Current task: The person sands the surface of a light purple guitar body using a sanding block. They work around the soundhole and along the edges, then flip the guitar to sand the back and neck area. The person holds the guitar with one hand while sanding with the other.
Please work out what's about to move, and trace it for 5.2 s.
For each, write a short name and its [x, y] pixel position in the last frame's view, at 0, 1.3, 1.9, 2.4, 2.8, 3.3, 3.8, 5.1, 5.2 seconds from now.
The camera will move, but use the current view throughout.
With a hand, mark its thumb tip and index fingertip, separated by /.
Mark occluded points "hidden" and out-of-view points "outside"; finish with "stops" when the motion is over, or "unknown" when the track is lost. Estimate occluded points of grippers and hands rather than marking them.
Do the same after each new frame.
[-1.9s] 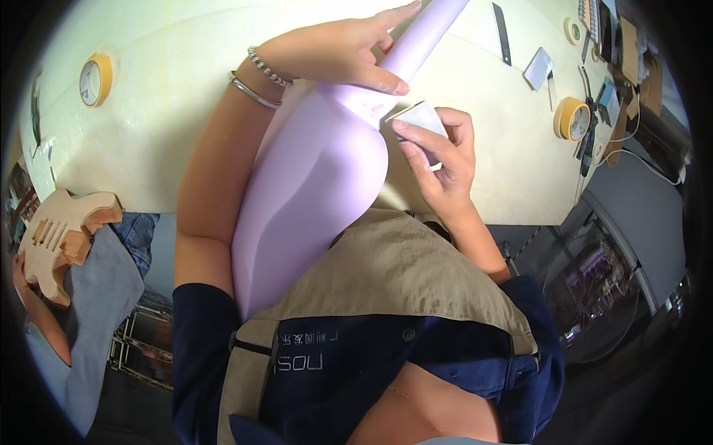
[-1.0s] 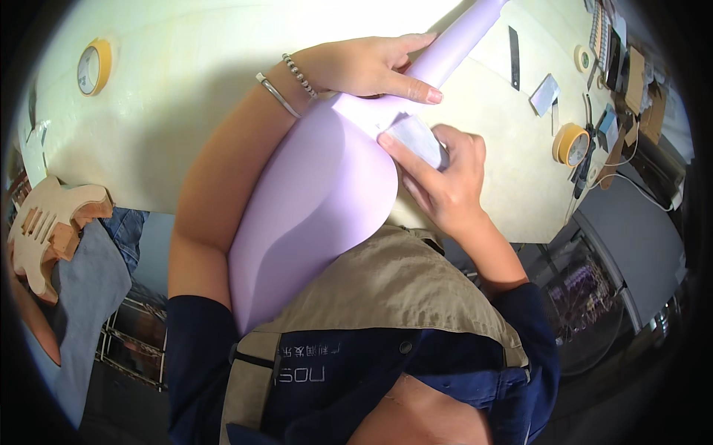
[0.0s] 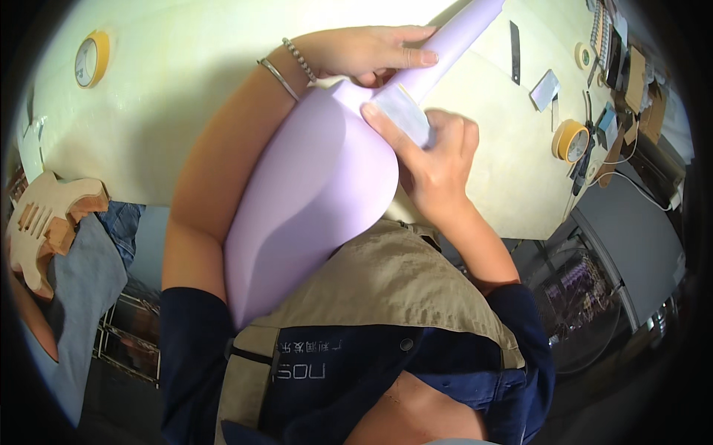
light purple guitar: [328, 169] [332, 169] [329, 171] [327, 176] [318, 177] [318, 181] [321, 187] [321, 171] [322, 171]
pale gray sanding block: [402, 116] [401, 105] [385, 88] [404, 114] [378, 98] [521, 124] [513, 136] [416, 133] [415, 133]
left hand: [442, 60]/[436, 38] [448, 59]/[444, 44] [427, 55]/[434, 43] [428, 65]/[429, 51] [433, 54]/[427, 43] [364, 122]/[428, 40] [378, 130]/[466, 50] [446, 87]/[439, 70] [446, 88]/[439, 70]
right hand: [400, 146]/[372, 119] [397, 132]/[361, 103] [387, 130]/[358, 99] [387, 139]/[356, 118] [382, 129]/[354, 100] [519, 149]/[527, 115] [503, 144]/[512, 115] [400, 134]/[424, 113] [401, 131]/[424, 112]

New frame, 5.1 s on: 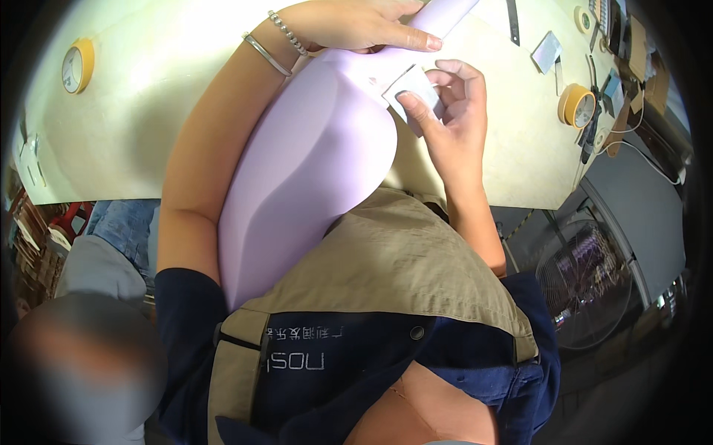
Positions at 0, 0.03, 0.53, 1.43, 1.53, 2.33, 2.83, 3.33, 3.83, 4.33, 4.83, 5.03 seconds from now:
light purple guitar: [317, 142] [318, 143] [320, 141] [322, 137] [322, 141] [322, 135] [320, 135] [320, 137] [320, 141] [314, 150] [314, 150] [300, 141]
pale gray sanding block: [413, 96] [412, 96] [416, 101] [442, 75] [442, 85] [413, 76] [421, 79] [415, 88] [418, 94] [495, 99] [490, 95] [519, 97]
left hand: [440, 46]/[433, 32] [440, 47]/[434, 32] [439, 47]/[441, 37] [435, 49]/[440, 39] [434, 44]/[436, 37] [439, 35]/[431, 29] [434, 32]/[431, 27] [438, 32]/[433, 32] [439, 40]/[436, 31] [385, 90]/[428, 5] [396, 92]/[438, 6] [416, 57]/outside
right hand: [397, 97]/[420, 75] [397, 94]/[420, 74] [380, 87]/[403, 86] [397, 71]/[429, 73] [400, 71]/[425, 71] [374, 78]/[408, 69] [390, 65]/[423, 59] [377, 81]/[417, 71] [381, 79]/[419, 67] [481, 91]/[494, 76] [470, 93]/[489, 76] [487, 91]/[512, 74]

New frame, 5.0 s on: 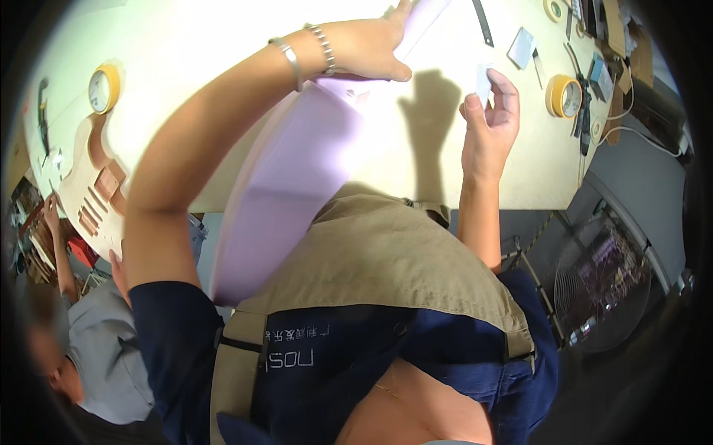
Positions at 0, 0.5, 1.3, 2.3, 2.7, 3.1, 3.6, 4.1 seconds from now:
light purple guitar: [301, 156] [234, 88] [363, 139] [374, 145] [370, 139] [374, 141] [373, 137] [372, 132]
pale gray sanding block: [483, 87] [549, 160] [426, 194] [491, 84] stops
pale gray sanding block: [521, 47] [521, 47] [521, 47] [410, 117] [398, 114] [416, 119] [415, 123] [408, 129]
left hand: [394, 70]/[401, 1] [404, 146]/[417, 132] [352, 92]/[336, 75] [375, 96]/[359, 82] [374, 89]/[354, 74] [371, 90]/[356, 74] [371, 82]/[356, 66] [363, 77]/[352, 64]
right hand: [459, 90]/[484, 72] [541, 176]/[545, 125] [406, 166]/[398, 156] [412, 164]/[395, 153] [410, 159]/[390, 150] [418, 160]/[397, 153] [418, 161]/[396, 155] [411, 169]/[395, 160]

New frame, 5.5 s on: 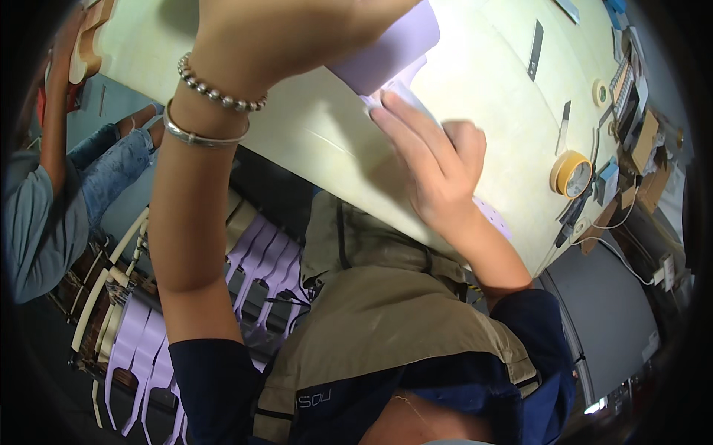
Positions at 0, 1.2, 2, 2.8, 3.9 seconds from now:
light purple guitar: [379, 44] [355, 29] [347, 9] [339, 11] [345, 12]
pale gray sanding block: [402, 109] [414, 111] [455, 102] [456, 99] [560, 63]
right hand: [396, 142]/[384, 112] [396, 134]/[398, 120] [398, 124]/[399, 108] [393, 116]/[396, 87] [390, 130]/[386, 75]

